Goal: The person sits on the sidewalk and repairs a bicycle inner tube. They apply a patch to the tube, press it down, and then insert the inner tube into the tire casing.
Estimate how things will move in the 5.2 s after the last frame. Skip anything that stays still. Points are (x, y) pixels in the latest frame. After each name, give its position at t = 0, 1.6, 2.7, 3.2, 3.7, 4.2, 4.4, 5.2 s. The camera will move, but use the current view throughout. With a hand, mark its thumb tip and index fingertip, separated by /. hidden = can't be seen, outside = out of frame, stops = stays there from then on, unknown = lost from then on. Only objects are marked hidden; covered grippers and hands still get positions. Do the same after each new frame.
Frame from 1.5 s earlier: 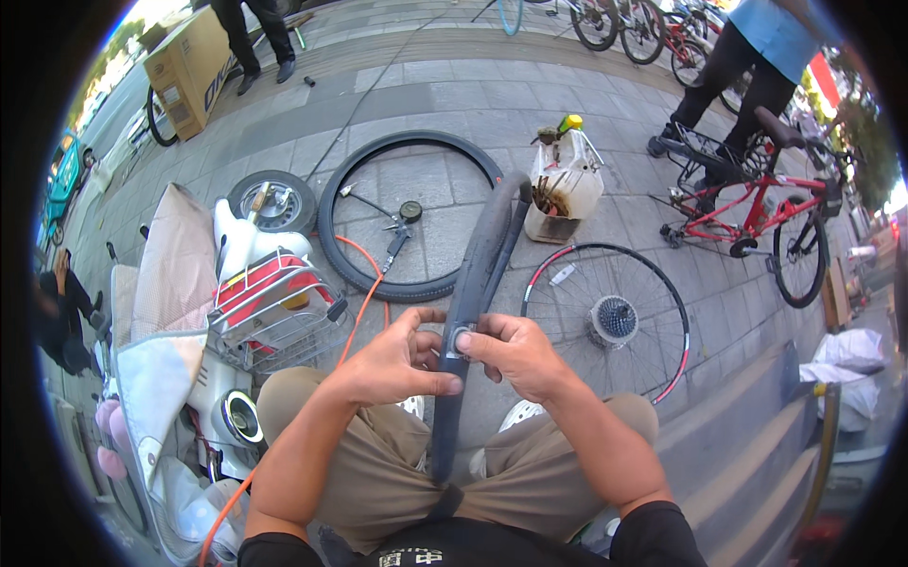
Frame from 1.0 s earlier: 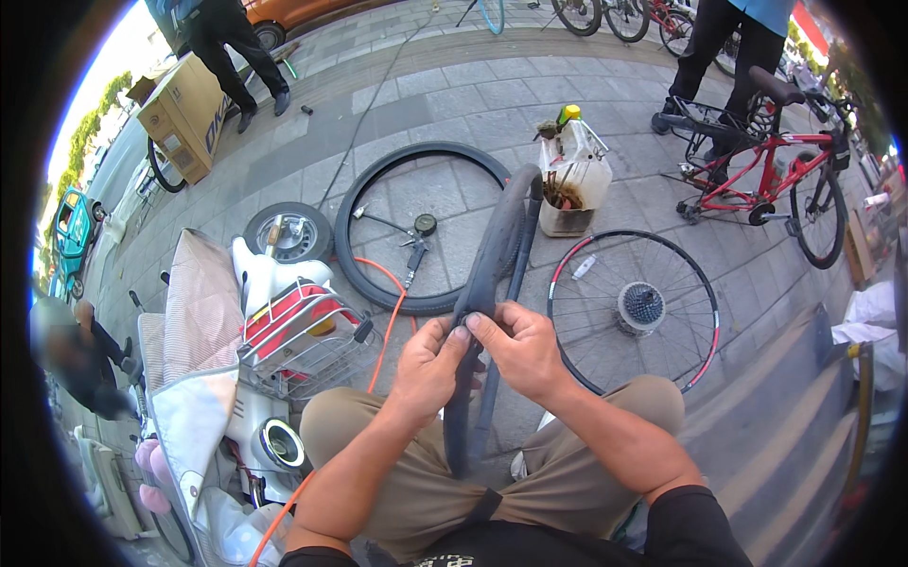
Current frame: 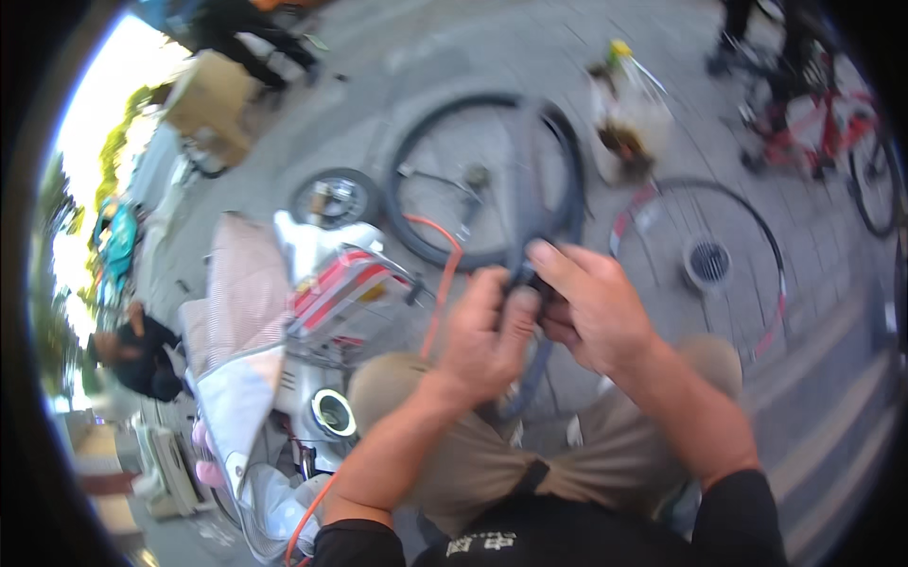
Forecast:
black bicycle inner tube: (528, 258) (558, 248) (558, 254) (599, 254) (580, 247) (582, 237) (596, 232) (585, 226)
left hand: (526, 296)/(523, 292) (557, 280)/(555, 259) (569, 282)/(573, 279) (601, 318)/(576, 322) (579, 266)/(569, 258) (584, 262)/(573, 250) (594, 262)/(585, 249) (591, 250)/(574, 239)
right hand: (539, 244)/(530, 273) (574, 240)/(576, 260) (576, 252)/(569, 264) (626, 243)/(596, 254) (613, 229)/(597, 237) (614, 229)/(607, 248) (619, 220)/(606, 232) (622, 214)/(606, 227)

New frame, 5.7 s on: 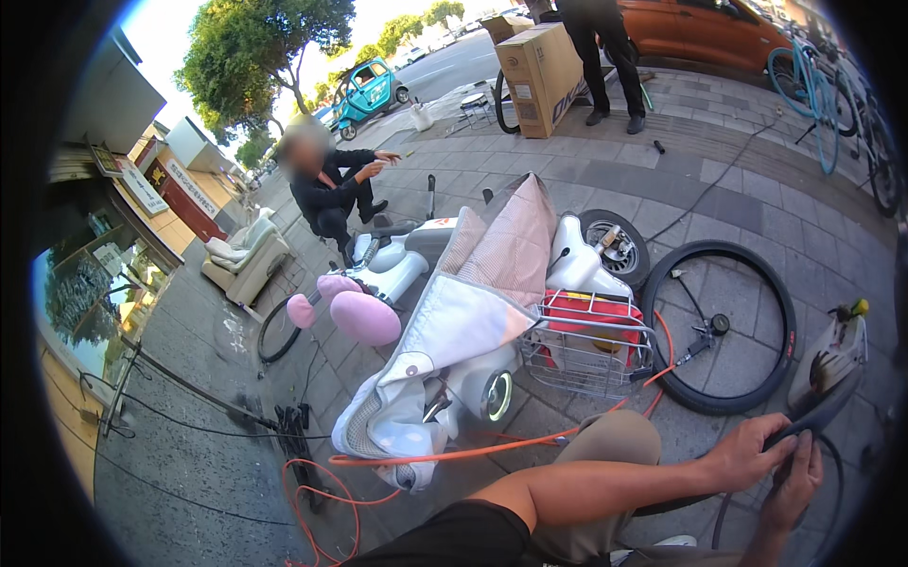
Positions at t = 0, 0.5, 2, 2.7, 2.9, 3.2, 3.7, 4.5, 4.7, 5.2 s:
black bicycle inner tube: (794, 427) (801, 431) (787, 425) (780, 430) (784, 433) (788, 429) (785, 432) (777, 419) (769, 415) (769, 436)
left hand: (791, 441)/(788, 437) (789, 453)/(787, 446) (780, 432)/(778, 422) (765, 456)/(771, 435) (760, 459)/(771, 428) (764, 459)/(775, 427) (758, 459)/(771, 427) (768, 439)/(765, 416) (772, 423)/(756, 419) (777, 423)/(766, 426)
right hand: (807, 436)/(794, 440) (813, 433)/(798, 439) (805, 424)/(787, 426) (807, 425)/(788, 429) (800, 451)/(811, 435) (783, 466)/(801, 446) (789, 452)/(792, 445) (790, 464)/(796, 451) (770, 465)/(779, 457) (782, 430)/(772, 427)

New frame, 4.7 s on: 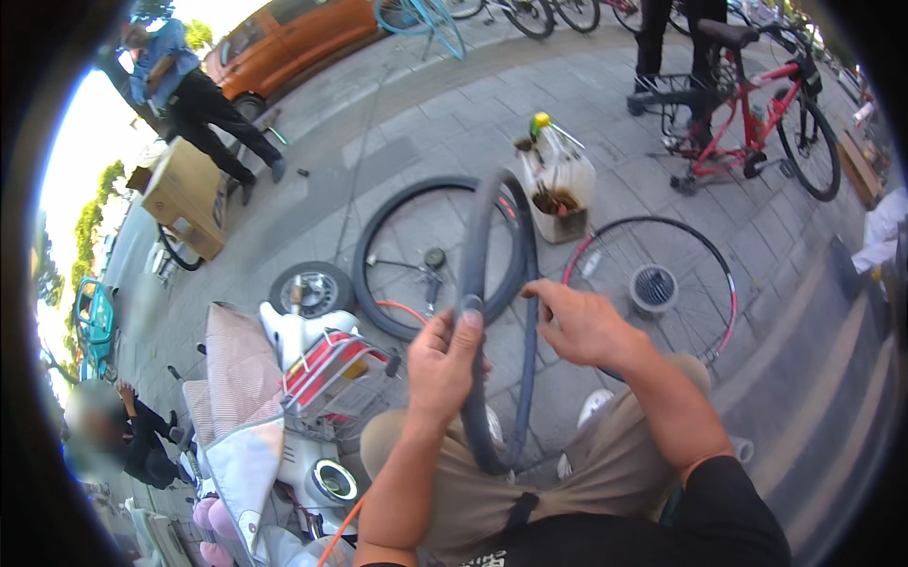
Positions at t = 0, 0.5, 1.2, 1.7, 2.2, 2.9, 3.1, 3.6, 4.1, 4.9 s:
black bicycle inner tube: (472, 306) (499, 313) (508, 296) (509, 286) (511, 278) (508, 290) (505, 290) (500, 287) (487, 301) (469, 305)
left hand: (473, 313)/(473, 315) (487, 303)/(492, 308) (503, 289)/(512, 298) (495, 276)/(508, 277) (494, 267)/(510, 266) (495, 285)/(508, 287) (492, 284)/(507, 283) (487, 286)/(500, 285) (486, 295)/(493, 299) (471, 300)/(476, 303)
right hand: (537, 323)/(542, 307) (504, 299)/(498, 304) (519, 289)/(517, 299) (516, 268)/(510, 281) (517, 249)/(507, 262) (514, 281)/(509, 289) (515, 284)/(509, 288) (511, 289)/(504, 289) (528, 301)/(524, 294) (577, 323)/(578, 314)

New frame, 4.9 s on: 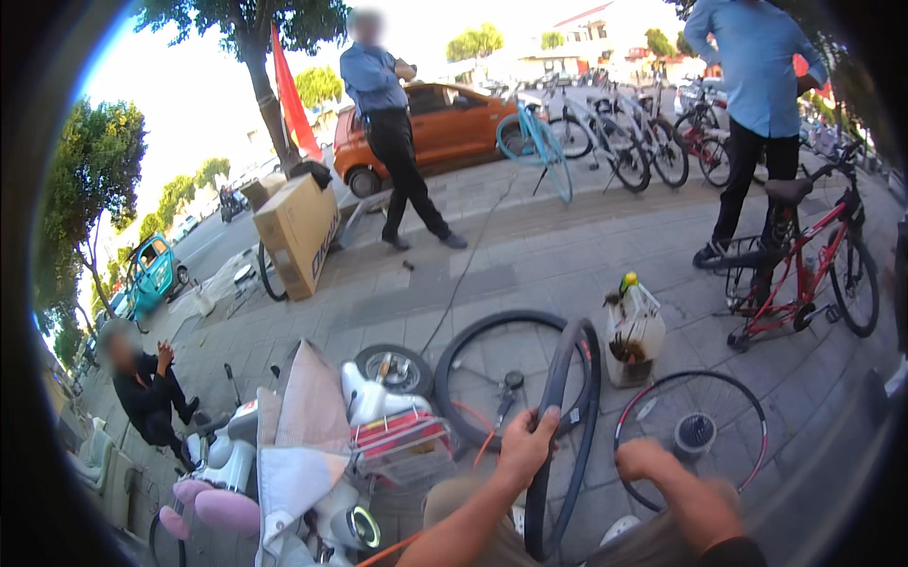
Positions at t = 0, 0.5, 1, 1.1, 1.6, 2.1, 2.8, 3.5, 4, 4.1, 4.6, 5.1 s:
black bicycle inner tube: (550, 414) (566, 420) (573, 414) (575, 415) (575, 417) (573, 413) (570, 414) (561, 419) (559, 417) stops
left hand: (555, 409)/(554, 414) (564, 420)/(570, 428) (572, 424)/(576, 431) (574, 427)/(572, 433) (572, 417)/(576, 428) (565, 408)/(573, 418) (561, 406)/(572, 415) (551, 405)/(560, 416) (551, 406)/(557, 417) (550, 405)/(556, 417) (551, 407)/(559, 416) (544, 400)/(555, 413)
right hand: (625, 447)/(627, 440) (570, 415)/(557, 429) (576, 405)/(570, 415) (579, 403)/(571, 412) (584, 403)/(577, 417) (579, 407)/(573, 413) (575, 407)/(568, 414) (569, 407)/(557, 413) (569, 404)/(557, 411) (567, 404)/(556, 412) (565, 413)/(557, 412) (559, 402)/(550, 408)

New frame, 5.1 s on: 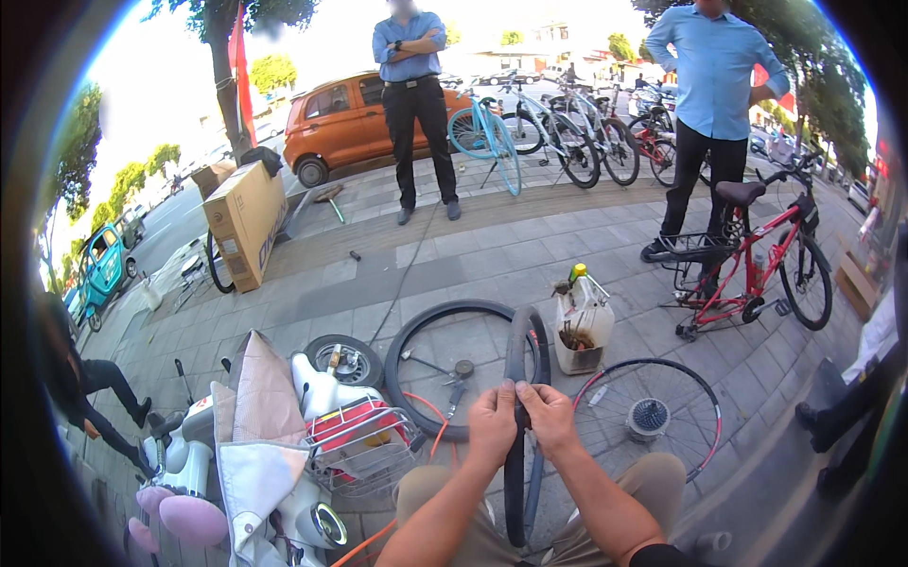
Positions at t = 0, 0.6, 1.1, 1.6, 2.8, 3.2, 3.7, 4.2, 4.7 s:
black bicycle inner tube: (516, 400) (531, 395) (529, 397) (513, 411) (526, 402) (527, 401) (546, 402) (541, 399) (556, 386)
left hand: (508, 385)/(518, 398) (520, 383)/(519, 394) (517, 385)/(519, 392) (503, 386)/(516, 397) (518, 391)/(522, 393) (523, 387)/(531, 391) (545, 396)/(551, 403) (536, 393)/(541, 405) (558, 393)/(547, 405)
right hand: (523, 386)/(513, 393) (538, 377)/(527, 390) (532, 387)/(529, 404) (520, 393)/(516, 405) (533, 389)/(523, 399) (538, 381)/(530, 393) (551, 382)/(548, 394) (547, 384)/(541, 399) (558, 382)/(550, 397)

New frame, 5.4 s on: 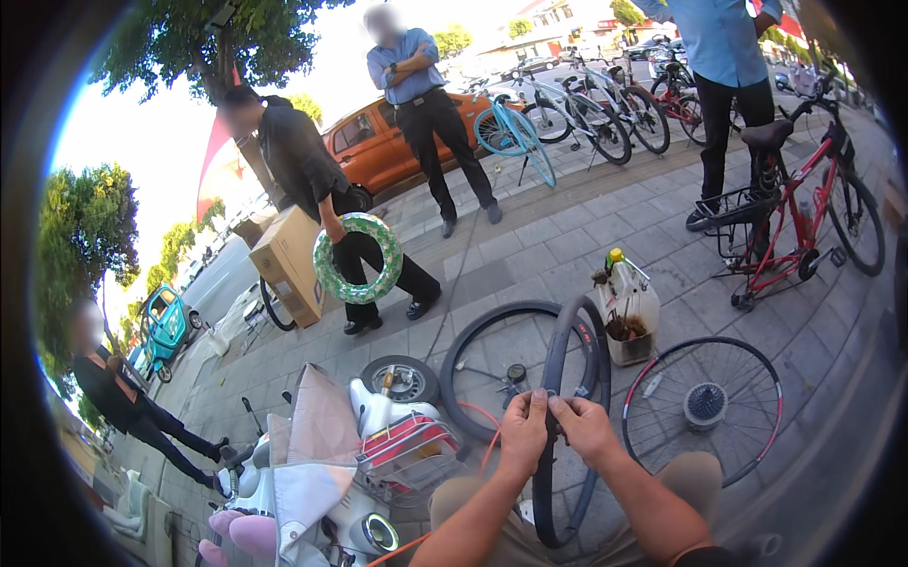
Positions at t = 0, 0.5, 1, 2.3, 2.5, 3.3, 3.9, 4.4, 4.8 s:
black bicycle inner tube: (549, 404) (540, 414) (544, 400) (545, 406) (553, 407) (569, 401) stops
left hand: (540, 389)/(548, 394) (528, 397)/(538, 407) (530, 396)/(540, 406) (518, 395)/(548, 404) (543, 404)/(556, 416) (576, 416)/(566, 421) (567, 397)/(578, 405) (586, 414)/(578, 414) (572, 402)/(574, 415)
right hand: (554, 398)/(549, 411) (542, 414)/(552, 422) (546, 409)/(550, 416) (557, 383)/(544, 401) (555, 391)/(549, 404) (582, 383)/(570, 395) (591, 374)/(575, 393) (592, 378)/(576, 396) (583, 382)/(574, 397)

